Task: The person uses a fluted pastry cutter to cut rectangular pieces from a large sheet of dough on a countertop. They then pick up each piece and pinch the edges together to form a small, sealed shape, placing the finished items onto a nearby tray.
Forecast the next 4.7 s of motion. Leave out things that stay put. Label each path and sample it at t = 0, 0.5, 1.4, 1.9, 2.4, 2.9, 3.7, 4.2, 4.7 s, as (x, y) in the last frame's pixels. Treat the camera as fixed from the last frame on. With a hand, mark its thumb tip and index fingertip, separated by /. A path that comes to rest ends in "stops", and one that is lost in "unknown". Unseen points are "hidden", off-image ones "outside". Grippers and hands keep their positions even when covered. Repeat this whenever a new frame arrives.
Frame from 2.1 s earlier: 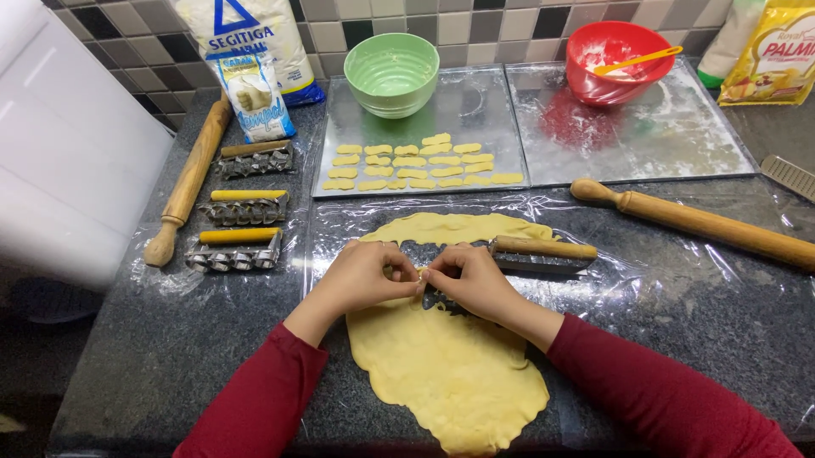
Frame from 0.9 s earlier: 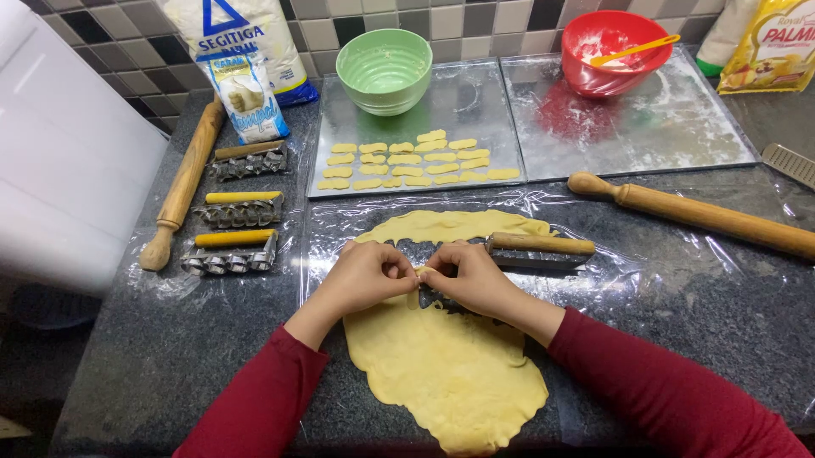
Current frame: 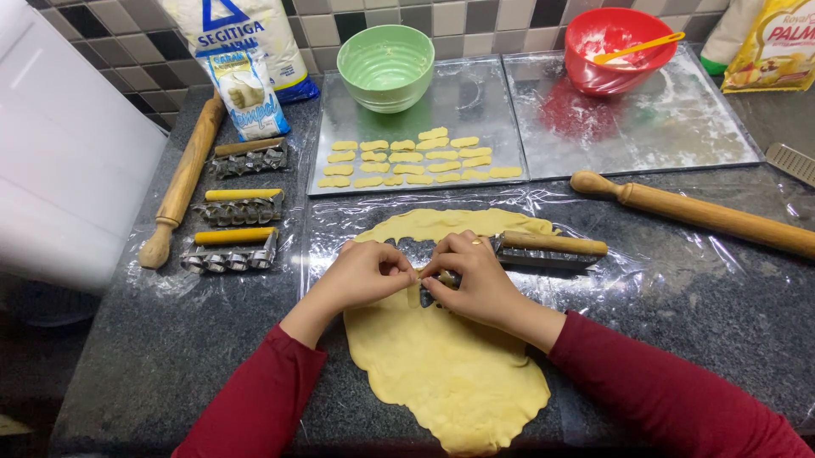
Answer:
left hand: (410, 279)/(409, 283) (411, 282)/(411, 283) (411, 277)/(412, 281) (400, 275)/(406, 272) (407, 288)/(399, 285) (404, 288)/(399, 283) (404, 309)/(399, 283) (410, 318)/(399, 290) (413, 315)/(398, 287)
right hand: (429, 281)/(428, 278) (426, 281)/(427, 279) (429, 286)/(425, 281) (423, 291)/(426, 287) (410, 320)/(415, 317) (418, 298)/(413, 282) (417, 302)/(412, 294) (412, 301)/(405, 295) (411, 293)/(405, 288)

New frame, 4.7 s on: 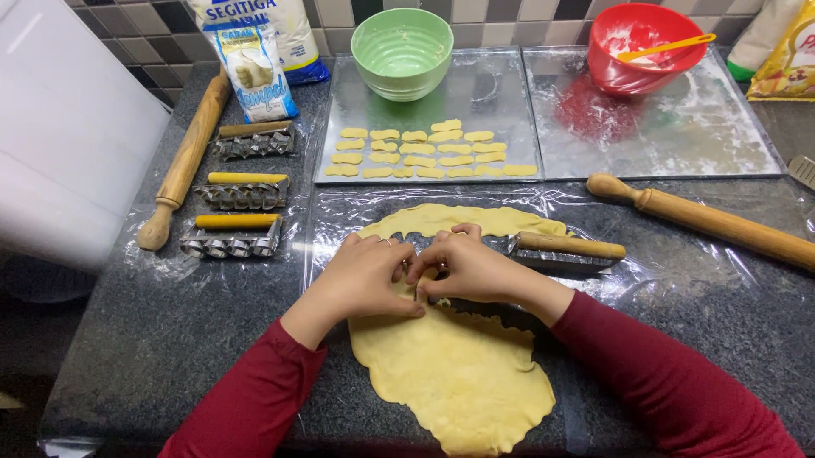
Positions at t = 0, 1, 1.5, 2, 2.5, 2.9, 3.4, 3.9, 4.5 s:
small cut dough piece: (422, 290) (430, 278) (439, 250) (457, 230) (482, 237) (474, 249) (478, 256) stops
left hand: (419, 312)/(404, 282) (416, 311)/(407, 279) (417, 312)/(409, 279) (464, 239)/(456, 224) (480, 228)/(473, 213) (473, 241)/(471, 234) (471, 249)/(471, 256) (474, 248)/(471, 247) (474, 251)/(473, 241)
right hand: (418, 289)/(412, 284) (428, 276)/(418, 266) (440, 246)/(431, 234) (468, 236)/(470, 217) (472, 234)/(476, 215) (472, 241)/(473, 232) (486, 247)/(481, 245) (478, 247)/(476, 242) (477, 249)/(477, 242)

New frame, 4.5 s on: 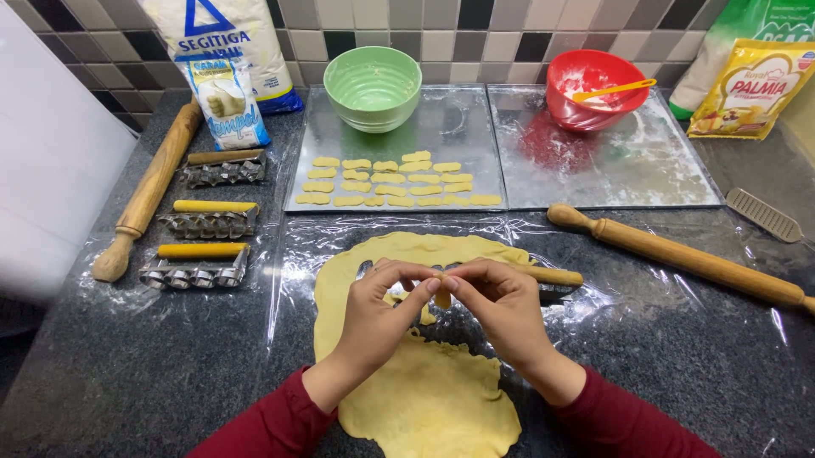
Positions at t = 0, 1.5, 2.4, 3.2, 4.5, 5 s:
small cut dough piece: (443, 291) (438, 285) (440, 290) (435, 287) (439, 276) (439, 266)

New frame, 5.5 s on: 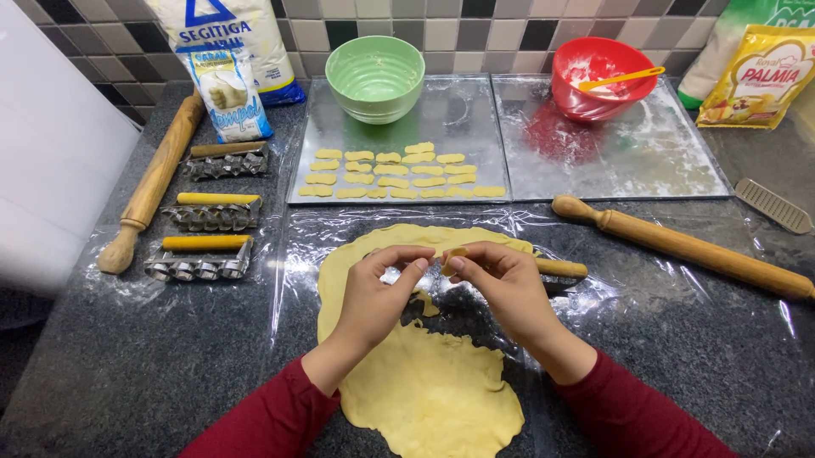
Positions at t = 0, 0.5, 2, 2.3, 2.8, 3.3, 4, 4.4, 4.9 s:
small cut dough piece: (452, 261) (446, 271) (435, 268) (438, 268) (434, 272) (434, 274) (432, 266) (438, 256) (458, 266)
left hand: (425, 263)/(434, 252) (445, 270)/(441, 256) (448, 272)/(445, 263) (441, 265)/(442, 265) (435, 257)/(439, 268) (437, 254)/(439, 263) (428, 254)/(430, 245) (425, 250)/(432, 240) (455, 288)/(449, 256)
right hand: (450, 260)/(446, 255) (441, 276)/(434, 268) (436, 280)/(432, 277) (432, 282)/(429, 279) (431, 286)/(429, 283) (430, 285)/(427, 278) (439, 276)/(437, 267) (447, 260)/(447, 253) (457, 265)/(450, 242)

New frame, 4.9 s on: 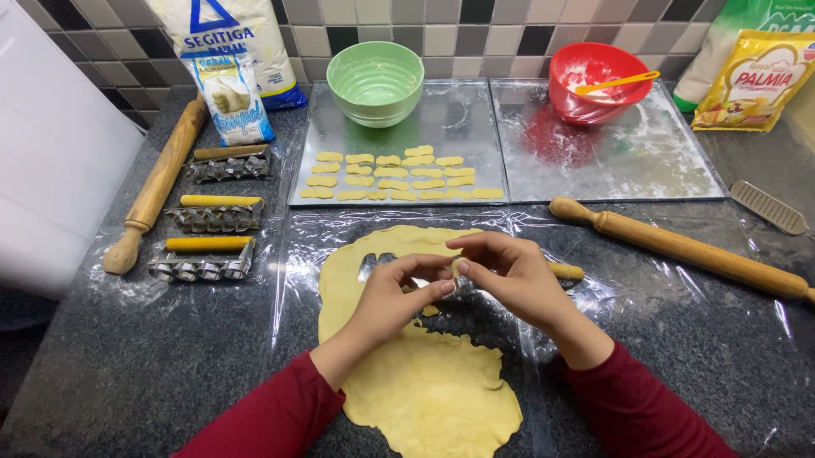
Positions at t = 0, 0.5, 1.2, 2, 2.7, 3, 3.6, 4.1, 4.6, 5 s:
small cut dough piece: (457, 267) (443, 259) (446, 276) (451, 289) (449, 284) (445, 278) (448, 280) (441, 265) (436, 277) (438, 275)
left hand: (454, 288)/(449, 257) (444, 272)/(443, 265) (447, 275)/(448, 273) (454, 281)/(455, 286) (450, 277)/(453, 279) (440, 275)/(444, 277) (442, 277)/(447, 282) (441, 275)/(441, 252) (435, 266)/(441, 273) (438, 268)/(438, 269)
right hand: (456, 265)/(449, 243) (460, 259)/(458, 244) (449, 273)/(449, 260) (452, 277)/(445, 268) (464, 276)/(446, 262) (450, 277)/(443, 267) (447, 277)/(439, 264) (446, 272)/(446, 268) (433, 285)/(432, 270) (437, 280)/(435, 279)

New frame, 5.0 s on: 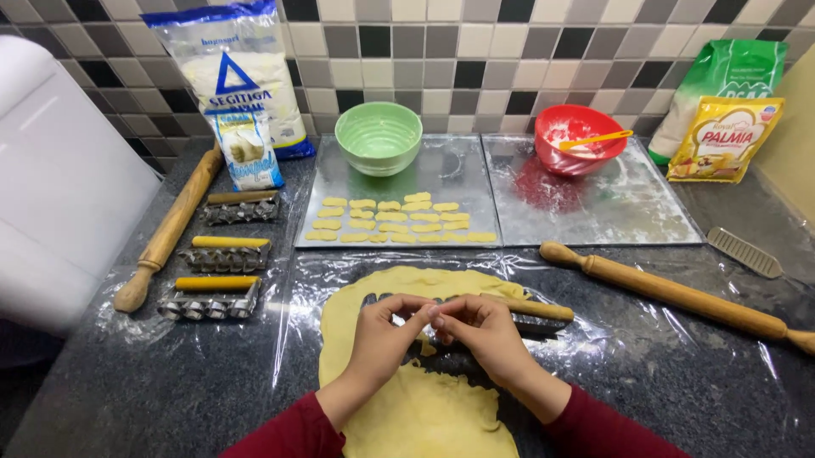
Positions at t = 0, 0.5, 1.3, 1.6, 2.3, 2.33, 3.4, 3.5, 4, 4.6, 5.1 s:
small cut dough piece: (434, 313) (428, 312) (423, 307) (421, 307) (430, 305) (428, 303) (384, 194) stops
fluted pastry cutter with wooden handle: (531, 317) (531, 317) (531, 317) (531, 317) (531, 317) (531, 317) (531, 317) (531, 317) (531, 317) (531, 317) (490, 310)
left hand: (434, 306)/(435, 307) (427, 295)/(428, 297) (417, 288)/(423, 288) (411, 285)/(416, 286) (429, 296)/(431, 287) (428, 293)/(431, 284) (447, 322)/(454, 323) (446, 322)/(454, 322) (446, 323)/(453, 323) (446, 321)/(453, 323) (403, 278)/(407, 272)
right hand: (434, 318)/(432, 317) (430, 317)/(431, 314) (429, 320)/(424, 311) (432, 320)/(424, 310) (439, 309)/(435, 299) (440, 308)/(437, 298) (389, 188)/(390, 193) (388, 189)/(388, 193) (394, 190)/(390, 194) (401, 173)/(404, 176) (487, 299)/(488, 269)

